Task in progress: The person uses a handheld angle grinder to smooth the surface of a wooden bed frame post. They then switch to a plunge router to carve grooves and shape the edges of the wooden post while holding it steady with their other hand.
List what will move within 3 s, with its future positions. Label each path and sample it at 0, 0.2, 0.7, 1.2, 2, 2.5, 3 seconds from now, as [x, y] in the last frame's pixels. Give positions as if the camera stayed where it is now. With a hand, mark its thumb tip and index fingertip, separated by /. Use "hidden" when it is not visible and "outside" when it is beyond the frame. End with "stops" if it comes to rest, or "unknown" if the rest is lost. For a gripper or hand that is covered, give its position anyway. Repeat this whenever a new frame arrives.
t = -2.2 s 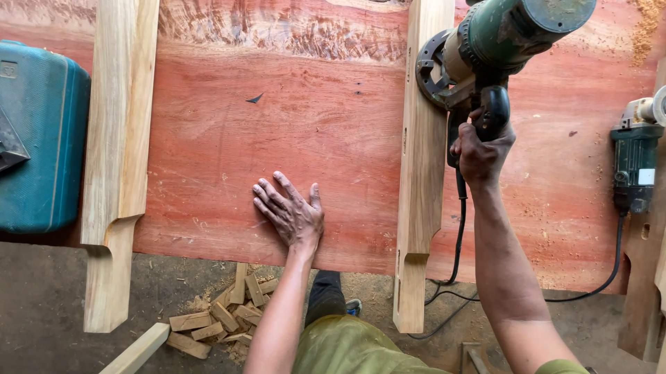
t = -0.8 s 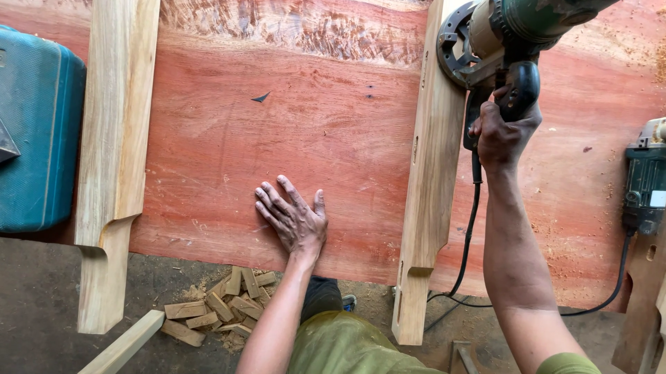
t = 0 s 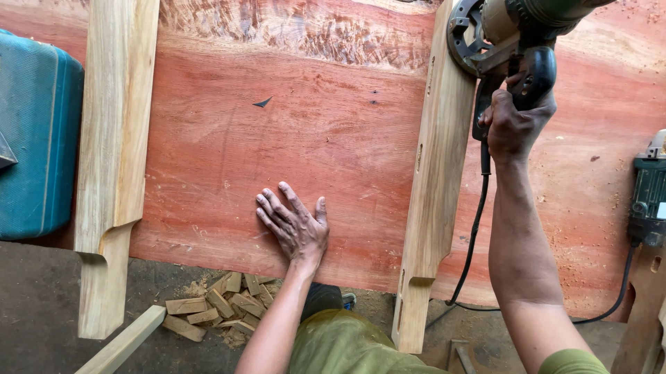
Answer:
green plunge router: [520, 21] [521, 17] [520, 15] [519, 15] [521, 6] [631, 30] [630, 350]
left hand: [322, 198]/[280, 185] [323, 197]/[281, 185] [323, 197]/[282, 185] [324, 197]/[282, 184] [324, 196]/[282, 184] [325, 201]/[285, 190] [430, 339]/[407, 316]
right hand: [500, 91]/[508, 88] [501, 85]/[510, 81] [503, 74]/[512, 68] [507, 64]/[516, 60] [510, 45]/[519, 39] [565, 120]/[574, 116] outside

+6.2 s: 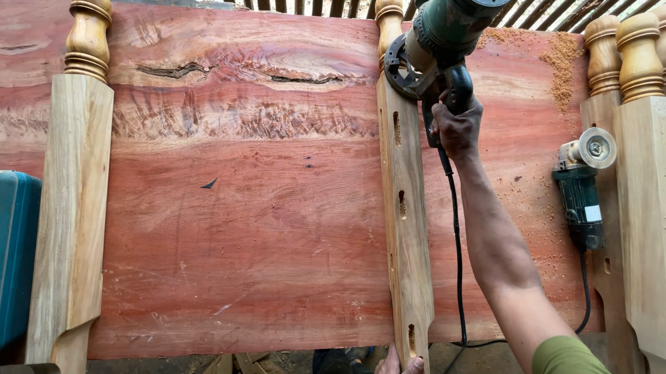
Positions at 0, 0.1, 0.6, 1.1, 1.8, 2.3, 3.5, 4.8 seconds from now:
green plunge router: [437, 44] [437, 43] [437, 48] [438, 67] [444, 107] [448, 140] [458, 223] [464, 313]
wooden bed post with mortise slots: [408, 203] [408, 202] [409, 202] [408, 201] [407, 203] [410, 207] [409, 234] [408, 271]
left hand: [420, 359]/[403, 330] [420, 357]/[402, 327] [420, 354]/[403, 326] [418, 354]/[406, 336] [418, 356]/[410, 347] [417, 359]/[409, 348] [412, 352]/[407, 360] [397, 368]/outside
right hand: [434, 104]/[441, 103] [435, 104]/[441, 102] [434, 110]/[440, 106] [431, 129]/[438, 128] [433, 167]/[439, 166] [435, 200]/[440, 200] [443, 287]/[447, 282] [444, 368]/[449, 367]

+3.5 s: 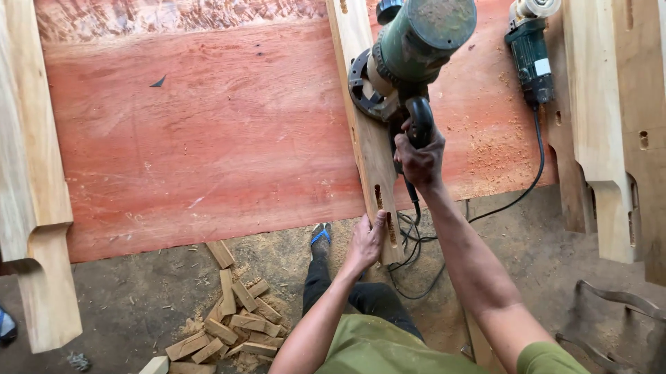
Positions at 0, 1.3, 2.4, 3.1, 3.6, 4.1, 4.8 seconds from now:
green plunge router: [404, 62] [418, 147] [417, 190] [418, 195] [424, 214] [427, 248] [429, 268]
wooden bed post with mortise slots: [364, 99] [366, 138] [368, 145] [363, 163] [370, 179] [370, 209] [370, 224]
left hand: [379, 208]/[380, 227] [368, 226]/[376, 236] [376, 223]/[381, 227] [373, 229]/[379, 233] [372, 230]/[379, 231] [345, 238]/[376, 231] [340, 242]/[377, 232]
right hand: [400, 136]/[402, 129] [407, 209]/[411, 204] [400, 244]/[404, 240] [403, 251]/[408, 247] [415, 274]/[419, 268] [417, 303]/[422, 299] [420, 325]/[424, 321]

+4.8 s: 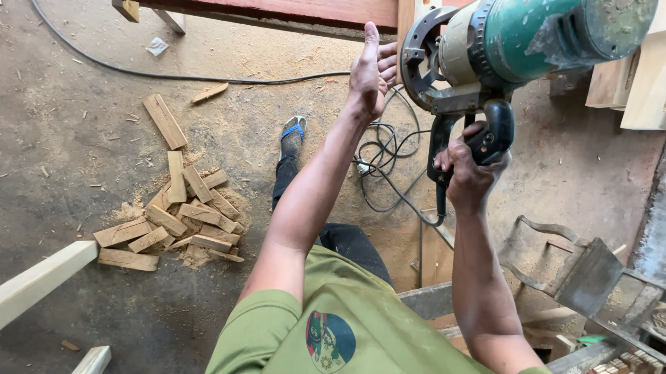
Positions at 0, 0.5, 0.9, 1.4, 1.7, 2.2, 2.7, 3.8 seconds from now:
green plunge router: [494, 50] [494, 66] [491, 66] [492, 54] [493, 44] [494, 41] [493, 64] [499, 29]
right hand: [455, 140]/[462, 135] [454, 155]/[461, 149] [451, 157]/[460, 151] [454, 146]/[462, 140] [455, 137]/[464, 132] [455, 137]/[464, 128] [453, 155]/[468, 135] [461, 120]/[469, 114]

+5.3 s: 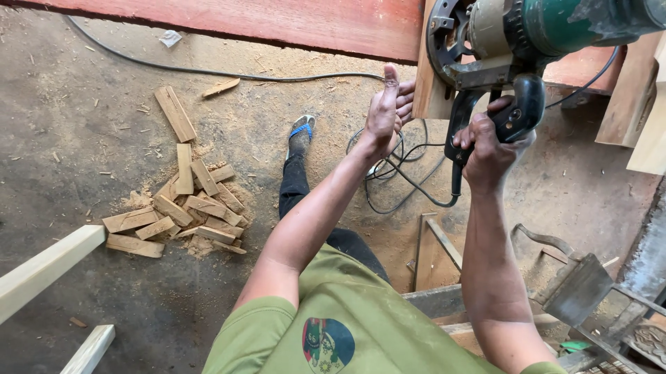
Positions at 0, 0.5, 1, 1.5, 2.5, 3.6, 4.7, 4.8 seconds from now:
green plunge router: [523, 31] [523, 13] [530, 7] [540, 0] outside outside outside outside
wooden bed post with mortise slots: [428, 26] [429, 20] [430, 14] [433, 12] outside stops
left hand: [386, 68]/[422, 81] [387, 69]/[422, 81] [402, 77]/[420, 84] [423, 88]/[418, 81] [410, 74]/[408, 77] outside outside outside
right hand: [478, 116]/[488, 108] [480, 97]/[491, 87] [484, 91]/[495, 81] [503, 83]/[514, 73] [511, 34]/[520, 25] outside [504, 35]/[509, 35] [503, 29]/[507, 29]

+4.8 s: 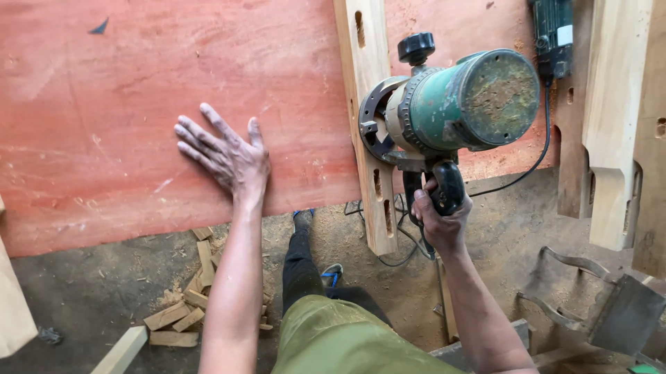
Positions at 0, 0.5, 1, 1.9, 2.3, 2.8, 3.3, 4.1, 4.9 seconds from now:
green plunge router: [437, 114] [428, 74] [425, 38] outside outside outside outside outside outside
right hand: [418, 190]/[421, 189] [416, 154]/[418, 153] [416, 125]/[417, 123] [411, 91]/[412, 87] [405, 70]/[409, 66] [403, 40]/[408, 38] [401, 12]/[406, 9] outside outside

